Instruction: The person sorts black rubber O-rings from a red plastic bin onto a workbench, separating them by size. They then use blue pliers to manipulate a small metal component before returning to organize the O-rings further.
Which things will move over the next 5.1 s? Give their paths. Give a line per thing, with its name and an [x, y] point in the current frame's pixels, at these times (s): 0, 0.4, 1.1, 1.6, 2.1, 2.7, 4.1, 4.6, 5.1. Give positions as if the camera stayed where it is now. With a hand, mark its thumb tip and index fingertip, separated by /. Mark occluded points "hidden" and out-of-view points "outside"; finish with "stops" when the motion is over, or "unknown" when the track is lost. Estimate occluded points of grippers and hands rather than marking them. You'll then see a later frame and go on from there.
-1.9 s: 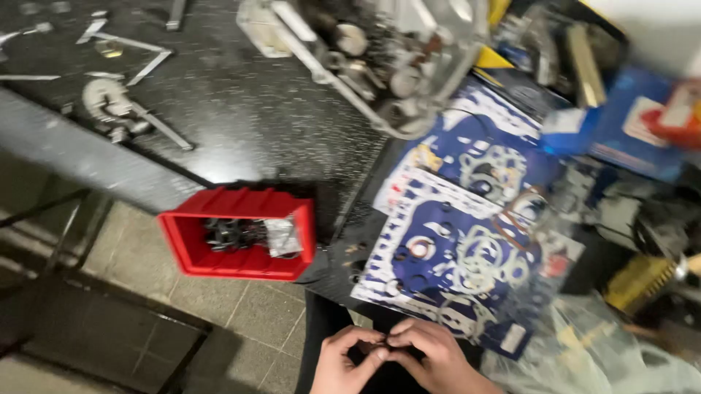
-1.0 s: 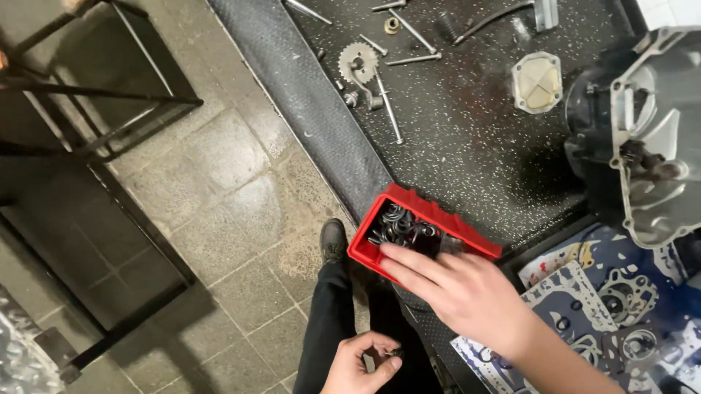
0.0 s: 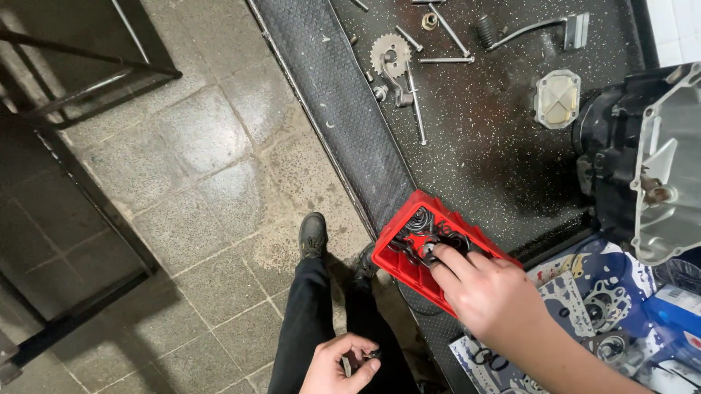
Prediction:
small round metal component: [370, 356] [369, 355] [370, 352] [370, 347] [387, 294] stops
left hand: [374, 362]/[371, 349] [373, 362]/[370, 348] [373, 359]/[370, 346] [374, 356]/[372, 337] [393, 303]/[395, 260] stops
right hand: [451, 291]/[440, 268] [440, 279]/[411, 234] [431, 272]/[425, 248] [435, 279]/[410, 238] [446, 289]/[438, 268] [442, 281]/[436, 261] [443, 296]/[432, 258] [441, 294]/[431, 255] [436, 283]/[428, 244]

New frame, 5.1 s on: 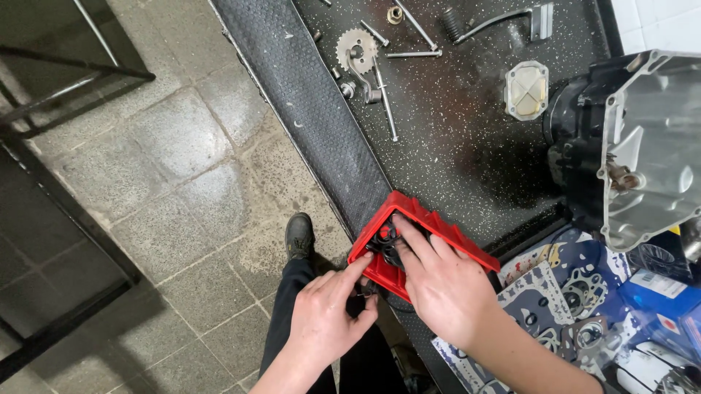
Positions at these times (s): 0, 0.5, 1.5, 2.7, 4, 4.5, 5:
red plastic bin: [417, 247] [417, 250] [418, 249] [442, 255] stops
small round metal component: [366, 290] [365, 290] [372, 287] [450, 323] [455, 311] stops
small clear plastic bag: hidden hidden [454, 265] [454, 265] [432, 241] [439, 235] [439, 235]
left hand: [372, 301]/[368, 254] [370, 300]/[366, 253] [374, 298]/[370, 243] [418, 267]/[428, 244] [399, 239]/[398, 229] [401, 268]/[399, 250] [396, 269]/[396, 266]
right hand: [413, 279]/[404, 240] [410, 286]/[401, 254] [421, 315]/[414, 291] [441, 328]/[455, 312] [449, 314]/[461, 299] stops

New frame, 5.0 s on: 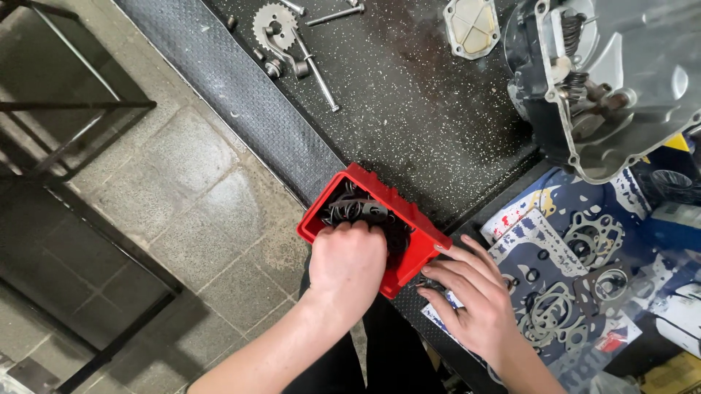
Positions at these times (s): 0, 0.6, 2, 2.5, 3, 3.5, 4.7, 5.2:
small round metal component: [425, 285] [430, 288] [424, 299] [426, 297] [423, 272] [416, 278] [422, 285] [424, 289]
bunch of black rubber O-rings: hidden [391, 251] [372, 253] [384, 247] [397, 258] [397, 270] [407, 285] [398, 251]
left hand: [367, 251]/[367, 249] [388, 260]/[385, 246] [366, 251]/[364, 242] [374, 254]/[369, 245] [381, 263]/[384, 257] [384, 275]/[386, 275] [406, 296]/[399, 288] [395, 278]/[387, 260]
right hand: [422, 289]/[429, 271] [423, 291]/[431, 273] [418, 308]/[425, 286] [419, 306]/[429, 290] [413, 272]/[422, 253] [407, 280]/[407, 269] [419, 287]/[421, 269] [417, 292]/[423, 283]

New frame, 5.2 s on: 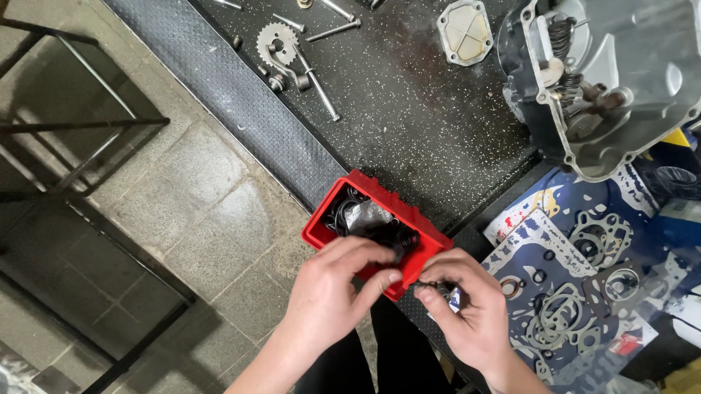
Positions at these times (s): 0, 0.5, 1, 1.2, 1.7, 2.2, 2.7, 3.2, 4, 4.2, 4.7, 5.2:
small round metal component: [427, 288] [427, 284] [424, 290] [425, 289] [424, 289] [419, 298] [419, 306] [412, 313] [406, 310] [407, 311] [428, 336] outside
left hand: [397, 277]/[388, 260] [407, 302]/[406, 293] [413, 297]/[411, 288] [415, 293]/[412, 289] [418, 297]/[412, 288] [414, 306]/[407, 299] [415, 317]/[407, 313] [406, 321]/[399, 317] [401, 315]/[400, 312] [403, 321]/[404, 314] [425, 354]/[422, 320] outside
right hand: [420, 291]/[426, 282] [424, 295]/[435, 279] [435, 288]/[426, 279] [423, 302]/[426, 279] [426, 300]/[426, 278] [426, 309]/[417, 289] [431, 311]/[413, 293] [423, 319]/[410, 305] [412, 317]/[413, 294] [416, 320]/[415, 298] [431, 333]/[429, 317] outside/[480, 385]

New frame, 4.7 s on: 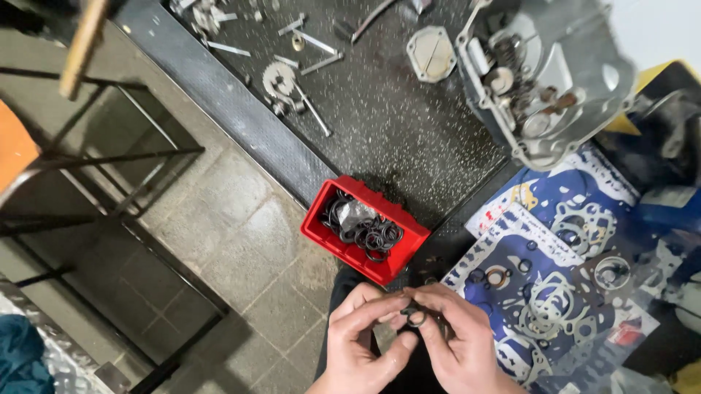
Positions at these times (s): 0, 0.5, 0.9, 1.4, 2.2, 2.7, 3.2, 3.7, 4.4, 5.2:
red plastic bin: [365, 230] [365, 230] [365, 230] [365, 230] [356, 252] [357, 257] [334, 267] stops
small round metal component: [414, 316] [457, 380] [430, 380] [418, 340] [428, 312] [423, 294] [443, 309] [543, 284] [575, 301] [540, 309]
small clear plastic bag: [355, 214] [355, 214] [355, 214] [355, 214] [355, 214] [354, 242] hidden hidden hidden hidden
left hand: [411, 332]/[405, 300] outside outside [406, 350]/[405, 342] [373, 283]/[373, 267] [376, 270]/[374, 260] [351, 264]/[347, 243] [333, 268]/[333, 247] [357, 287]/[359, 264] [352, 265]/[351, 244]
right hand: [419, 315]/[416, 300] [460, 368]/[457, 353] [437, 375]/[437, 355] [422, 355]/[420, 325] [429, 318]/[429, 299] [427, 302]/[427, 271] [446, 322]/[443, 298] [514, 292]/[524, 286] [540, 303]/[539, 281] [514, 319]/[515, 304]

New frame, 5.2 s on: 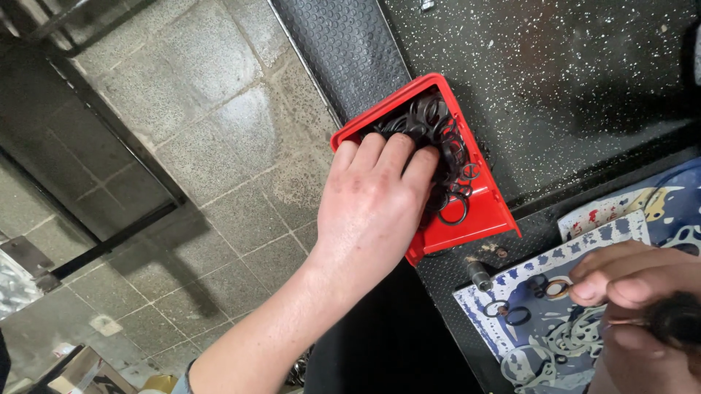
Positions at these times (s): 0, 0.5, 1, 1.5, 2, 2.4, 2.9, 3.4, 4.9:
small round metal component: [677, 322] [658, 314] [642, 308] [624, 297] [613, 290] [553, 283] [505, 272] [481, 279] [422, 301]
black rubber O-ring: hidden hidden hidden hidden hidden [423, 230] [424, 242] [424, 263] [419, 300]
left hand: [418, 183]/[429, 152] [421, 196]/[429, 174] [445, 193]/[418, 194] [442, 184]/[423, 184] [424, 215]/[418, 204] [419, 238]/[412, 229] [424, 252]/[418, 249] [432, 278]/[422, 265] [413, 306]/[412, 290]
right hand: [618, 320]/[631, 303] [592, 310]/[610, 303] [591, 298]/[614, 299] [582, 301]/[648, 292] [574, 299]/[652, 277] [529, 295]/[583, 267] [492, 279]/[526, 259] [471, 289]/[489, 267] [418, 311]/[428, 286]

